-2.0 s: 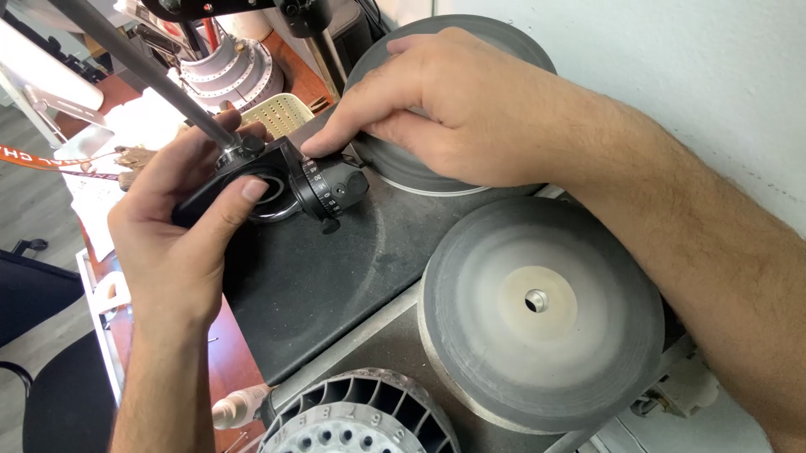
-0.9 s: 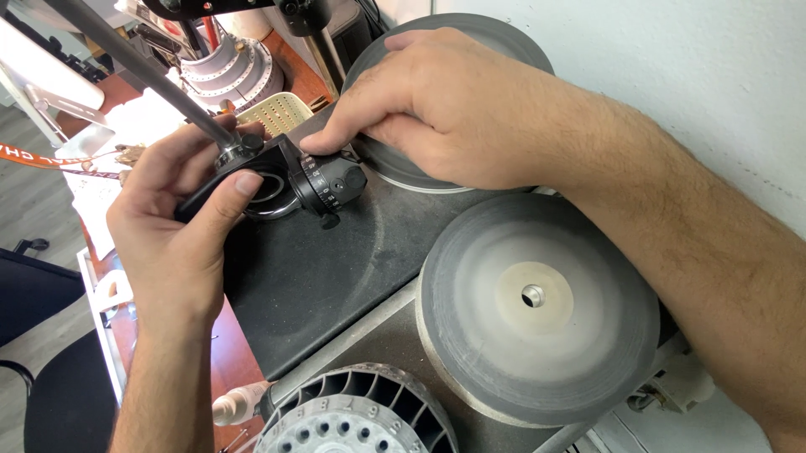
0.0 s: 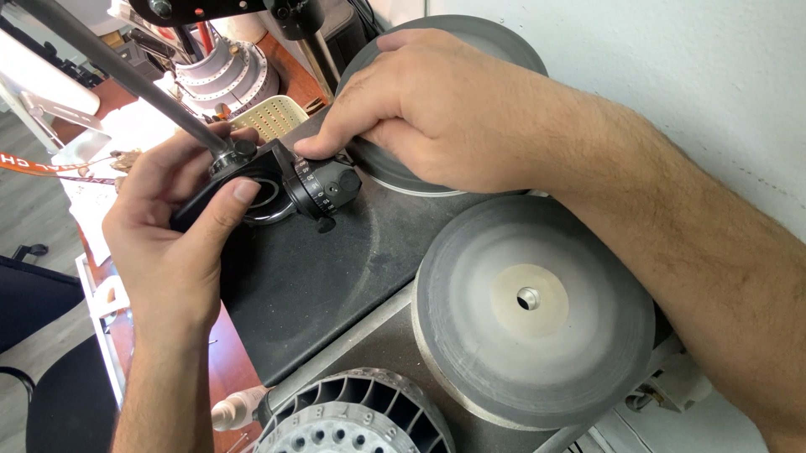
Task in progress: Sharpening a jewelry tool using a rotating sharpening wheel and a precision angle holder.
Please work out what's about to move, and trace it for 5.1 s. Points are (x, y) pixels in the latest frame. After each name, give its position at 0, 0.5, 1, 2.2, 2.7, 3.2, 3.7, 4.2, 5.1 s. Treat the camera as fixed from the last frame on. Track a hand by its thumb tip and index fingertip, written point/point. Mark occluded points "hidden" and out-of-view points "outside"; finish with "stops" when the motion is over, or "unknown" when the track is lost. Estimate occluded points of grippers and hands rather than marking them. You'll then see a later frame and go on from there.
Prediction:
left hand: (256, 181)/(221, 135) (255, 181)/(221, 135) (252, 180)/(218, 134) (237, 178)/(192, 129) (244, 176)/(205, 126) (249, 179)/(215, 133) stops
right hand: (364, 121)/(297, 155) (370, 122)/(302, 156) (372, 119)/(300, 158) (405, 119)/(347, 178) (389, 120)/(334, 166) (368, 117)/(304, 155) (371, 112)/(302, 154) stops

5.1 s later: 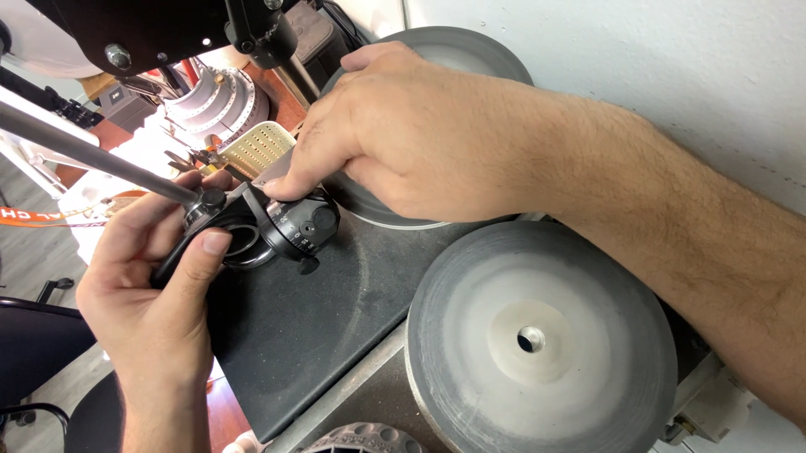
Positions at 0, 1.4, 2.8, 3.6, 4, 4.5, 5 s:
black precision angle holder with graver: (262, 223) (262, 225) (263, 223) (263, 227) (251, 223) (226, 211) (225, 214)
left hand: (226, 230)/(187, 185) (223, 232)/(190, 179) (223, 230)/(192, 178) (218, 229)/(189, 182) (190, 225)/(142, 157) (156, 203)/(130, 140) (156, 204)/(132, 140)
right hand: (345, 158)/(270, 202) (351, 173)/(279, 207) (366, 168)/(282, 212) (361, 171)/(281, 217) (348, 145)/(261, 191) outside (453, 22)/(402, 31)

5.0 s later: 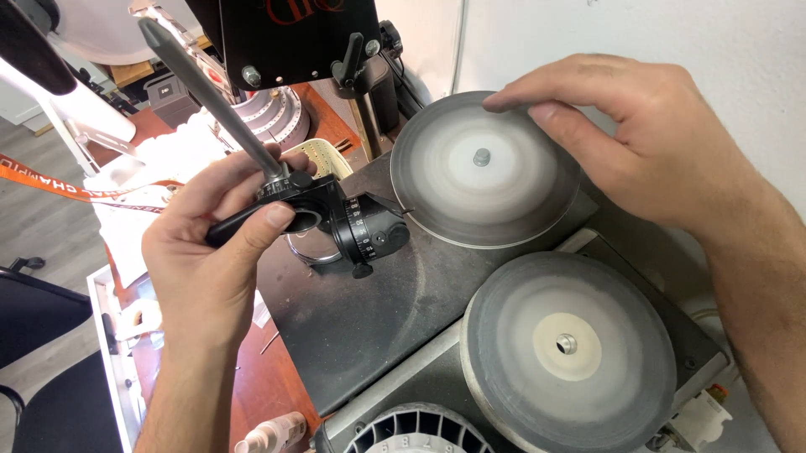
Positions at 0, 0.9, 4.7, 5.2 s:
black precision angle holder with graver: (332, 219) (320, 193) hidden hidden
left hand: (288, 204)/(273, 151) (265, 176)/(197, 79) unknown
right hand: (540, 107)/(498, 105) (537, 148)/(493, 131) unknown

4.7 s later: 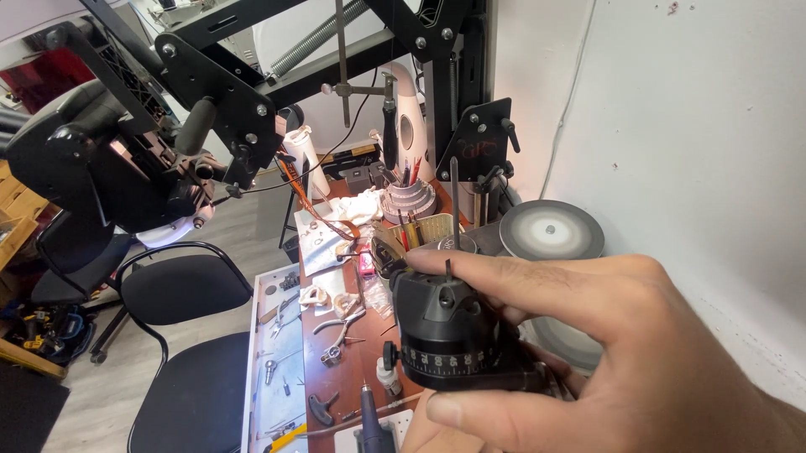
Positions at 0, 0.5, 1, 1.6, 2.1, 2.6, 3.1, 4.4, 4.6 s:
black precision angle holder with graver: (453, 337) (397, 350) (347, 450) (311, 452) (384, 398) (437, 361) (399, 362) (394, 352) (392, 353)
right hand: (498, 397)/(461, 250) (392, 405)/(372, 271) outside/(320, 380) outside/(315, 404) outside/(396, 349) (437, 429)/(441, 321) (416, 418)/(405, 316) (416, 394)/(395, 311) (417, 393)/(395, 314)

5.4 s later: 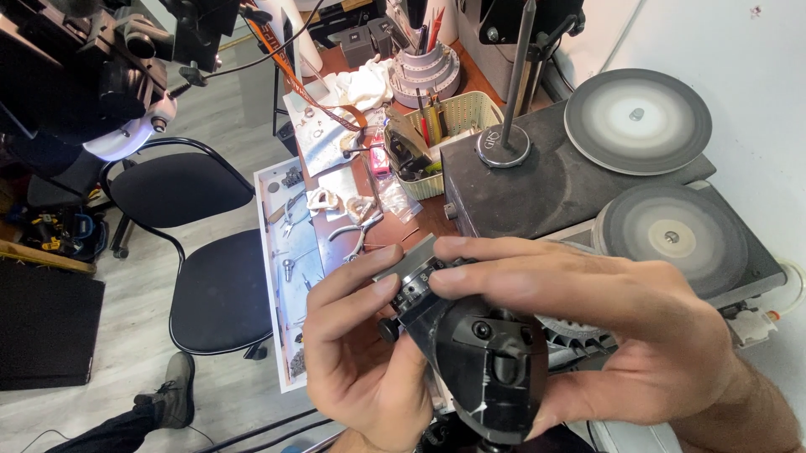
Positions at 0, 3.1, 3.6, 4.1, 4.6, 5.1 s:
black precision angle holder with graver: (471, 352) (448, 363) (446, 365) (456, 349) (503, 295) (564, 247)
left hand: (422, 310)/(388, 287) (418, 319)/(389, 297) (419, 320)/(386, 299) (424, 314)/(395, 290) (464, 285)/(442, 255) (521, 251)/(500, 224)

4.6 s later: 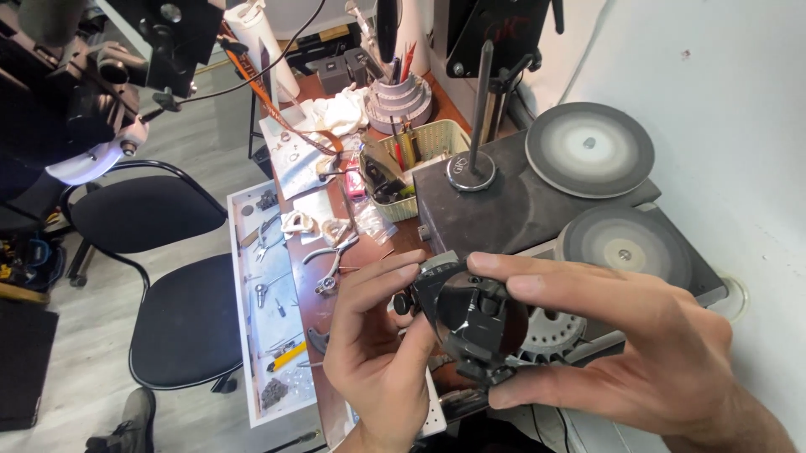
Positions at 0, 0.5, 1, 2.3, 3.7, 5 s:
black precision angle holder with graver: (466, 312) (522, 266) (561, 128) (540, 14) (522, 55) (517, 58)
left hand: (432, 304)/(410, 276) (485, 271)/(465, 246) (537, 148)/(525, 115) (512, 6)/outside outside/(503, 24) (491, 3)/(508, 30)
right hand: (491, 403)/(530, 282) (538, 328)/(582, 213) (576, 180)/(588, 84) (545, 65)/(558, 15) (523, 112)/(554, 41) (526, 111)/(548, 40)

